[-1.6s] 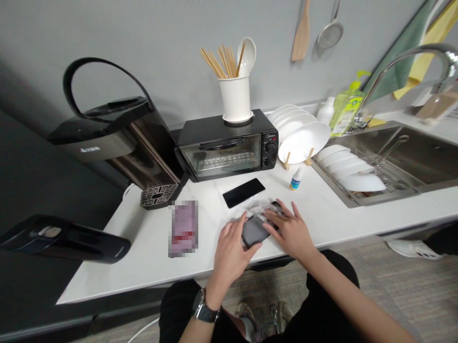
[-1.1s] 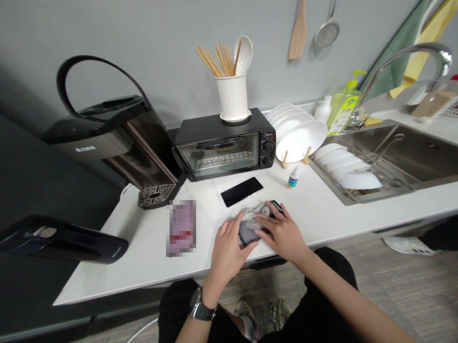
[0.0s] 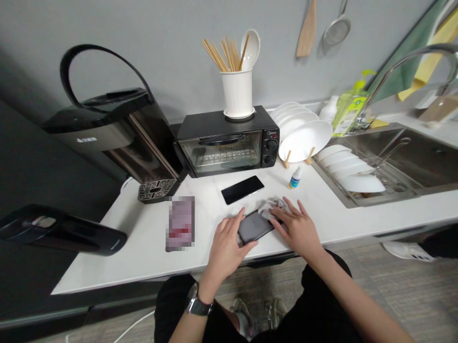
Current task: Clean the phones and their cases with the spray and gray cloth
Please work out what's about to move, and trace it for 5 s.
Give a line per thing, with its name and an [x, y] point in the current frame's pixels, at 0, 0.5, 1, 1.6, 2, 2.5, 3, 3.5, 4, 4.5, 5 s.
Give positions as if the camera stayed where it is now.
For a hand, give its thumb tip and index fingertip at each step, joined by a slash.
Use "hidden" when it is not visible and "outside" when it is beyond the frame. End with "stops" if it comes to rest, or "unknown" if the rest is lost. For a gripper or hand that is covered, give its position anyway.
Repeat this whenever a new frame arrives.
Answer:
gray cleaning cloth: [274, 208] [276, 210] [274, 209] [271, 210] [275, 210] [276, 209] [248, 230] [265, 209] [255, 215] [245, 230] [256, 214]
left hand: [253, 242]/[245, 208] [254, 241]/[246, 209] [256, 243]/[247, 208] [256, 244]/[248, 210] [257, 245]/[248, 209] [259, 244]/[247, 210] [256, 244]/[246, 210] [261, 248]/[245, 211] [251, 243]/[243, 209] stops
right hand: [268, 224]/[264, 215] [272, 229]/[269, 216] [272, 226]/[268, 215] [261, 231]/[264, 214] [270, 231]/[269, 216] [267, 234]/[268, 215] [254, 252]/[248, 236] [261, 242]/[262, 221] [255, 235]/[252, 223] [250, 249]/[248, 231] [256, 238]/[254, 223]

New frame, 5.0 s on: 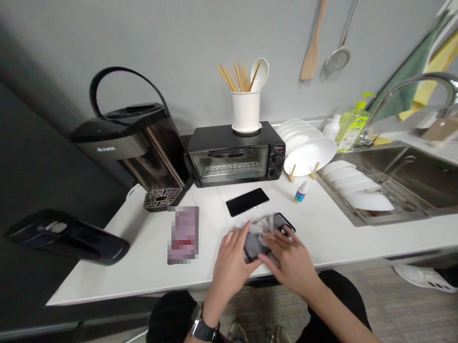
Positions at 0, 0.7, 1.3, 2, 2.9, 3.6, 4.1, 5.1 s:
gray cleaning cloth: [262, 229] [255, 247] [267, 228] [259, 238] [259, 224] [252, 239] [240, 243] [275, 215]
left hand: [258, 259]/[250, 223] [258, 259]/[250, 223] [261, 260]/[249, 223] [258, 255]/[250, 223] [246, 250]/[253, 244] [243, 252]/[252, 252] [243, 251]/[254, 251] [248, 247]/[256, 240]
right hand: [262, 255]/[260, 239] [260, 256]/[257, 244] [264, 252]/[262, 236] [261, 260]/[259, 239] [263, 250]/[251, 236] [243, 278]/[247, 241] [243, 282]/[240, 243] [259, 242]/[265, 219]

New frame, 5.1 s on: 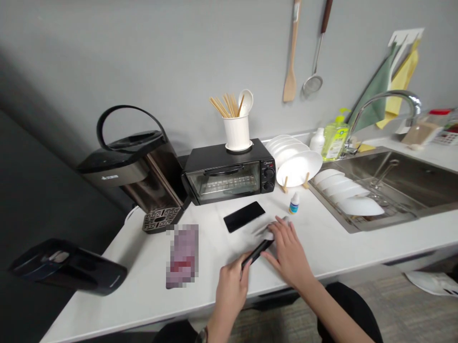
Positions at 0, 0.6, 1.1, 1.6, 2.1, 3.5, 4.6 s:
gray cleaning cloth: [272, 227] [251, 252] [247, 251] [275, 225] [248, 252] [256, 246] [258, 238]
left hand: [248, 261]/[255, 254] [245, 265]/[254, 265] [245, 264]/[253, 262] [249, 260]/[256, 255] [244, 263]/[254, 262] stops
right hand: [257, 255]/[262, 231] [244, 291]/[246, 250] [245, 285]/[244, 248] [259, 256]/[266, 232] [248, 291]/[245, 250] [246, 292]/[248, 247] [250, 282]/[252, 241]

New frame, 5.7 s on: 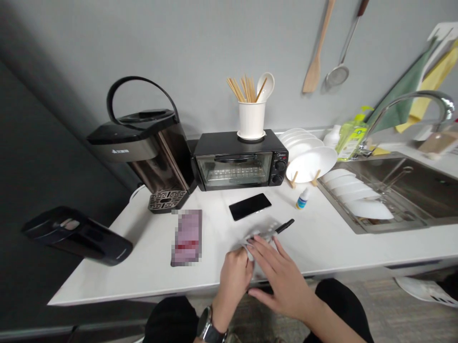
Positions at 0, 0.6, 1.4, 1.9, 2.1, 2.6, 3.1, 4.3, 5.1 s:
gray cleaning cloth: [256, 241] [277, 215] [276, 215] [256, 232] [274, 215] [280, 211] [257, 239] [282, 211] [258, 236]
gray phone in dark-edged case: [272, 235] [262, 238] [264, 235] [267, 234] [263, 236] [263, 237] [268, 233] stops
left hand: [249, 249]/[257, 251] [252, 246]/[259, 241] [252, 244]/[258, 238] [249, 246]/[256, 251] [253, 244]/[258, 238] [253, 244]/[258, 239] [252, 245]/[256, 250] [253, 246]/[259, 242] unknown
right hand: [258, 274]/[253, 238] [255, 260]/[265, 224] [257, 253]/[264, 219] [247, 284]/[250, 236] [259, 255]/[267, 220] [260, 252]/[268, 218] [253, 277]/[254, 233] [263, 252]/[266, 221] [250, 277]/[250, 235]

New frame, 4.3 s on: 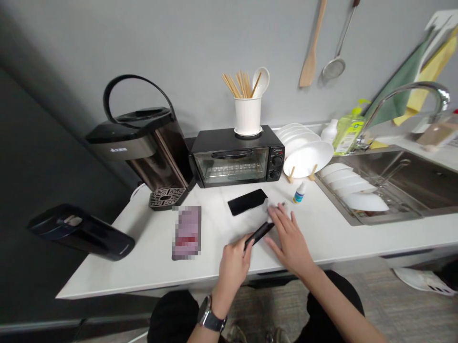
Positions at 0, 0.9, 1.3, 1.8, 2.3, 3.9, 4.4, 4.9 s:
gray cleaning cloth: [277, 209] [254, 234] [255, 233] [247, 241] [271, 217] [276, 227] [303, 209] [280, 210]
right hand: [259, 249]/[261, 219] [247, 272]/[247, 232] [249, 276]/[247, 237] [243, 247]/[241, 236] [263, 218]/[263, 227] [277, 213]/[276, 225] [320, 205]/[294, 207] [258, 233]/[247, 229]

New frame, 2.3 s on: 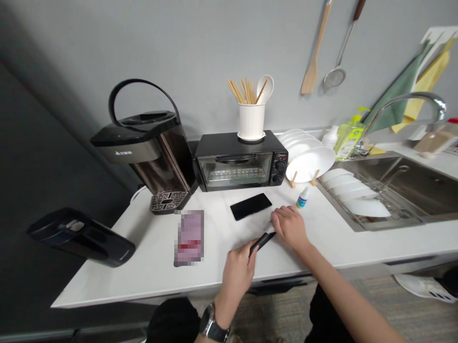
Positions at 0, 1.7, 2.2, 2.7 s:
gray cleaning cloth: [276, 221] [281, 231] [309, 213] [287, 214]
left hand: [253, 249]/[260, 244] [258, 238]/[255, 237] [273, 229]/[274, 226] [271, 238]/[276, 246]
right hand: [267, 221]/[267, 231] [282, 216]/[280, 228] [326, 209]/[299, 211] [265, 238]/[253, 233]

